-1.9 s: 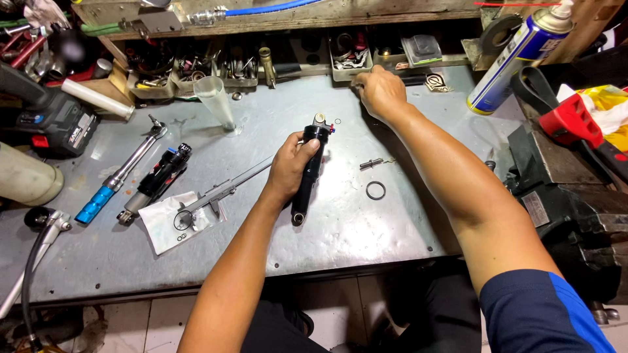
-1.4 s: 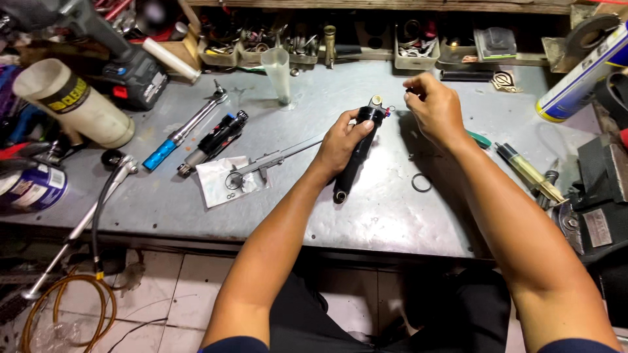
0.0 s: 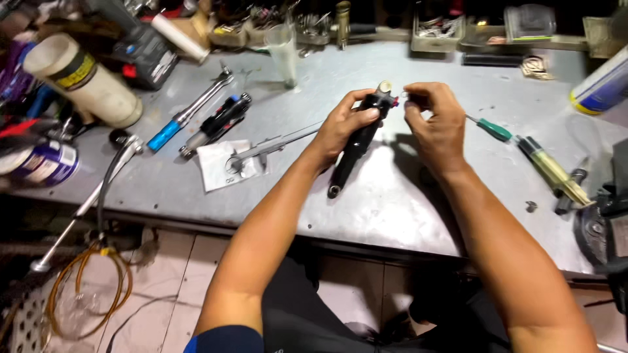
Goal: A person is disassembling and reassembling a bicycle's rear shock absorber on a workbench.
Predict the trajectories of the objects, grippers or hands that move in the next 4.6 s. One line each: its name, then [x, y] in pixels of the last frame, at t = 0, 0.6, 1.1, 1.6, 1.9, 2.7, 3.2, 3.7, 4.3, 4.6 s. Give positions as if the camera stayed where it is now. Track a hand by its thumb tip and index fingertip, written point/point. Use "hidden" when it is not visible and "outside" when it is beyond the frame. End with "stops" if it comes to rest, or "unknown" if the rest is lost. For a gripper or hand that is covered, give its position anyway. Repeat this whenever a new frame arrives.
black rear shock absorber: [360, 140] [355, 144] [352, 144] [350, 148] [351, 152] [352, 154] [352, 159] [351, 160] [349, 155] [348, 153]
left hand: [375, 111]/[375, 92] [377, 121]/[381, 92] [382, 137]/[383, 100] [377, 131]/[381, 99] [377, 132]/[383, 105] [378, 128]/[377, 109] [378, 128]/[373, 114] [378, 130]/[372, 118] [363, 104]/[383, 121] [362, 103]/[379, 114]
right hand: [410, 103]/[406, 88] [401, 99]/[409, 96] [393, 107]/[400, 104] [393, 103]/[385, 87] [392, 107]/[385, 97] [393, 106]/[384, 98] [388, 107]/[381, 100] [387, 109]/[380, 104] stops

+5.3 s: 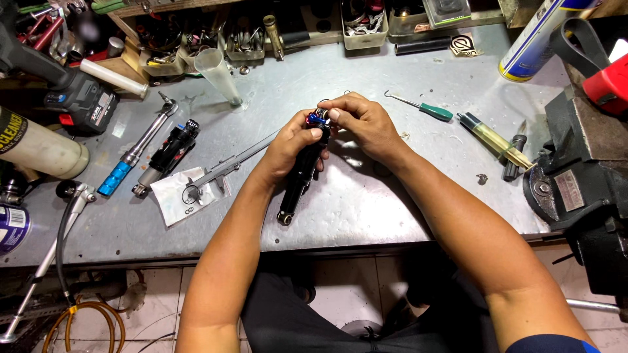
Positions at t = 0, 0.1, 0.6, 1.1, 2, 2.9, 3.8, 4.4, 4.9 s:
black rear shock absorber: [303, 167] [303, 168] [302, 167] [279, 146] [294, 153] [298, 159] [297, 166] [308, 151] [313, 155]
small thin O-ring: [346, 92] [346, 92] [346, 92] [346, 92] [346, 91] [314, 108] [313, 113] hidden hidden
left hand: [320, 133]/[328, 116] [326, 138]/[331, 113] [326, 136]/[333, 112] [273, 100]/[276, 87] [299, 109]/[301, 109] [309, 112]/[313, 112] [313, 118]/[323, 118] [317, 105]/[327, 100] [305, 112]/[308, 97]
right hand: [330, 112]/[322, 105] [329, 113]/[321, 105] [328, 114]/[322, 102] [353, 89]/[350, 83] [348, 86]/[351, 84] [319, 110]/[321, 104] [313, 113]/[314, 111] [315, 96]/[318, 91] [315, 102]/[315, 92]

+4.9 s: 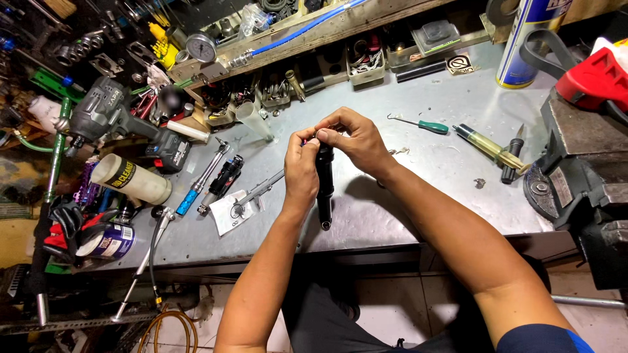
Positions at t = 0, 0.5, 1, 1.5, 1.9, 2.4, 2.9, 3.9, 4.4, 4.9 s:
black rear shock absorber: [324, 175] [337, 179] [325, 184] [327, 193] [321, 203] [320, 205] [314, 175] [303, 211] [297, 208] [306, 203]
green-handled hook pick: [421, 124] [421, 124] [421, 124] [421, 124] [421, 124] [421, 124] [421, 124] [367, 195] [374, 196] [366, 197]
left hand: [313, 142]/[316, 131] [324, 151]/[324, 136] [318, 169]/[318, 149] [319, 176]/[322, 153] [312, 182]/[320, 164] [307, 181]/[317, 169] [311, 170]/[307, 144] [341, 197]/[332, 172] [341, 199]/[322, 171] [337, 189]/[321, 174]
right hand: [317, 134]/[318, 127] [331, 143]/[331, 131] [328, 159]/[327, 147] [334, 170]/[335, 160] [328, 185]/[327, 175] [326, 187]/[323, 176] [387, 116]/[383, 111] [364, 201]/[365, 189] [377, 200]/[370, 189] [369, 202]/[355, 188]

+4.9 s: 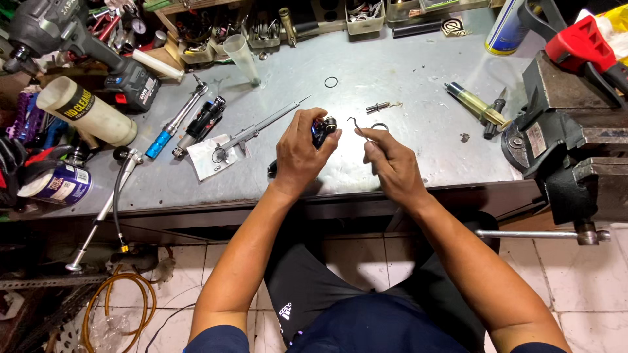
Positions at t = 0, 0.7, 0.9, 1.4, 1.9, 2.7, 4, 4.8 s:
black rear shock absorber: [306, 143] [315, 140] [314, 141] [316, 141] [307, 130] [321, 168] [312, 181] [316, 181]
green-handled hook pick: [368, 139] [339, 150] [337, 152] [336, 152] [324, 143] [324, 143] [326, 148] [322, 145]
left hand: [339, 131]/[324, 114] [330, 138]/[322, 119] [329, 138]/[321, 120] [330, 139]/[323, 121] [314, 129]/[308, 107] [324, 139]/[317, 117] [301, 132]/[319, 139] [306, 134]/[321, 143]
right hand: [370, 144]/[357, 131] [353, 142]/[336, 126] [352, 143]/[336, 127] [352, 144]/[337, 127] [338, 132]/[322, 113] [341, 138]/[330, 116] [337, 159]/[326, 138] [334, 160]/[324, 136]

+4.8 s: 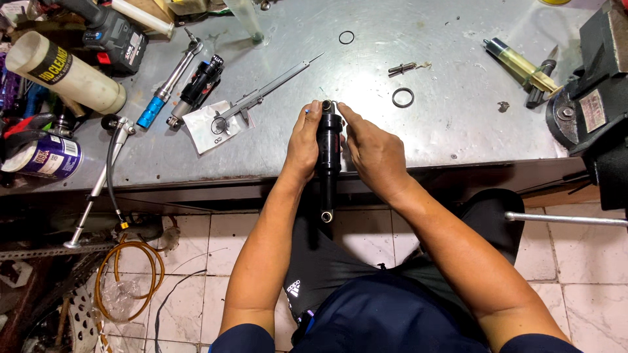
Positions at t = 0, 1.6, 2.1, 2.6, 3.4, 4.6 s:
black rear shock absorber: [329, 157] [324, 157] [326, 159] [329, 161] [325, 136] [340, 126]
green-handled hook pick: [342, 118] hidden hidden hidden [383, 135] [398, 128]
left hand: [318, 102]/[335, 113] [306, 104]/[332, 107] [312, 106]/[337, 108] [337, 103]/[344, 123] [381, 124]/[337, 137] [358, 138]/[344, 117]

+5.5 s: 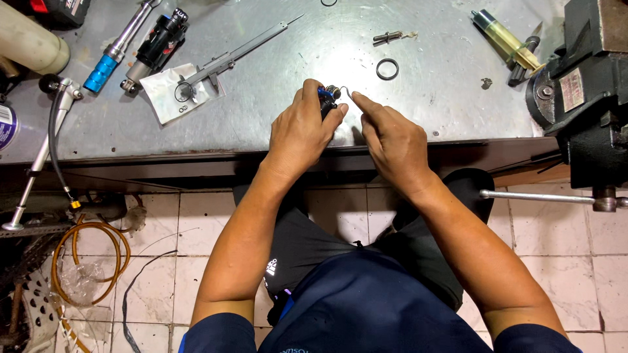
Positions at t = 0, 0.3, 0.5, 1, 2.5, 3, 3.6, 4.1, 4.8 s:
green-handled hook pick: [349, 96] [350, 96] [348, 96] [347, 90] [342, 90] [339, 91] [337, 91] [342, 90] [344, 93]

